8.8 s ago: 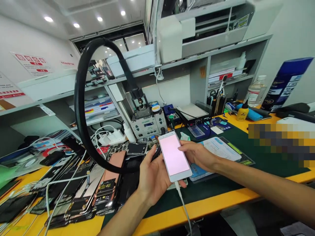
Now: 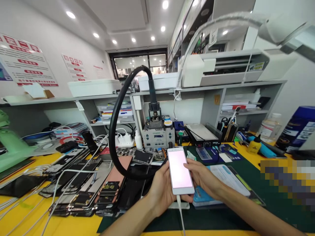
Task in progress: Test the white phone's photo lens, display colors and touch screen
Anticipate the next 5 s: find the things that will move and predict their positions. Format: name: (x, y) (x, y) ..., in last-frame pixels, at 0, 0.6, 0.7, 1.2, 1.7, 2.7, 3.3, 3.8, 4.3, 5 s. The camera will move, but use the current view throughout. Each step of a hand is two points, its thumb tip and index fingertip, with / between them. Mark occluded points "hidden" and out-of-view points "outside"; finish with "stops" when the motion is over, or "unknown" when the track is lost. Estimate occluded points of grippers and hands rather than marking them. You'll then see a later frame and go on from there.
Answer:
left hand: (170, 159)/(186, 163) (172, 161)/(186, 163) (172, 162)/(186, 163) (171, 161)/(186, 164) (172, 162)/(185, 162) (173, 169)/(187, 166) (172, 167)/(187, 165) (171, 166)/(185, 162) (170, 164)/(185, 162) (171, 163)/(188, 162)
right hand: (182, 164)/(176, 162) (185, 168)/(177, 163) (183, 168)/(177, 163) (187, 169)/(178, 165) (181, 167)/(177, 165) (184, 167)/(178, 166) (180, 171)/(178, 168) (180, 171)/(177, 165) (179, 171)/(177, 164) (185, 167)/(177, 163)

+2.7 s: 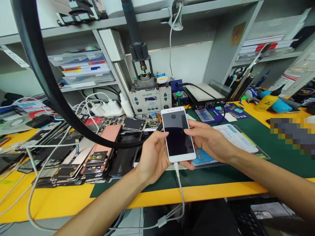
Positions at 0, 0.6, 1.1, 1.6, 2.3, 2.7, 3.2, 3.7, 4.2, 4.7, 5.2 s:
left hand: (168, 133)/(187, 128) (168, 132)/(189, 127) (166, 130)/(186, 124) (165, 128)/(186, 124) stops
right hand: (184, 130)/(176, 130) (178, 135)/(175, 132) (179, 135)/(174, 128) (178, 136)/(174, 128) (186, 129)/(174, 127) (189, 133)/(175, 126) (187, 133)/(174, 123) (180, 138)/(174, 129) (188, 132)/(175, 127) (180, 137)/(174, 129) (190, 118)/(173, 125)

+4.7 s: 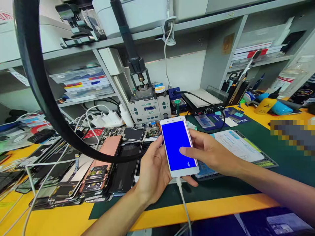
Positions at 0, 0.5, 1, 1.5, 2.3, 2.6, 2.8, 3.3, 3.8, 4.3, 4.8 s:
left hand: (164, 138)/(186, 136) (164, 137)/(191, 141) (167, 137)/(186, 136) stops
right hand: (180, 149)/(174, 140) (189, 127)/(173, 135) (187, 126)/(171, 135) (187, 128)/(172, 135) (187, 130)/(173, 138) (186, 130)/(173, 139) (186, 130)/(172, 136) (186, 129)/(172, 138) (186, 128)/(172, 136) (187, 126)/(173, 133) (186, 126)/(172, 130)

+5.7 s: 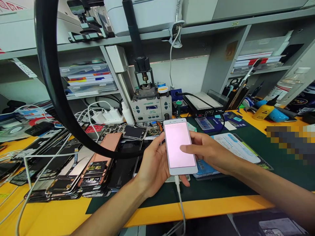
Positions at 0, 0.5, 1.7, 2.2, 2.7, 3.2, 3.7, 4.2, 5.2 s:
white smartphone: (180, 146) (180, 146) (180, 147) (182, 147) (181, 143) (178, 136) (214, 129) (195, 131) (195, 134)
left hand: (165, 134)/(189, 138) (166, 136)/(188, 139) (177, 142)/(180, 134) (173, 140)/(184, 135) (165, 143)/(192, 137) (160, 136)/(187, 132) (193, 123)/(223, 115) (182, 126)/(201, 122) (185, 130)/(203, 124)
right hand: (181, 147)/(173, 138) (187, 145)/(174, 138) (188, 143)/(176, 138) (191, 139)/(178, 138) (190, 137)/(175, 133) (197, 131)/(179, 127) (243, 109)/(208, 113) (222, 123)/(198, 123) (219, 130)/(191, 126)

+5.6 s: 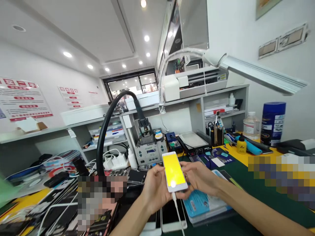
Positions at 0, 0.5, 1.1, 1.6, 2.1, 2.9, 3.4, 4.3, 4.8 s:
white smartphone: (174, 171) (172, 177) stops
left hand: (166, 167)/(181, 163) (163, 172)/(178, 170) (162, 177)/(178, 171) (163, 178)/(176, 172) (166, 181)/(177, 172) (167, 182)/(175, 172) (167, 181)/(176, 173) (166, 183)/(179, 176) (165, 186)/(179, 175)
right hand: (182, 170)/(172, 165) (180, 176)/(169, 169) (177, 176)/(169, 172) (175, 176)/(166, 170) (177, 181)/(169, 170) (176, 184)/(168, 168) stops

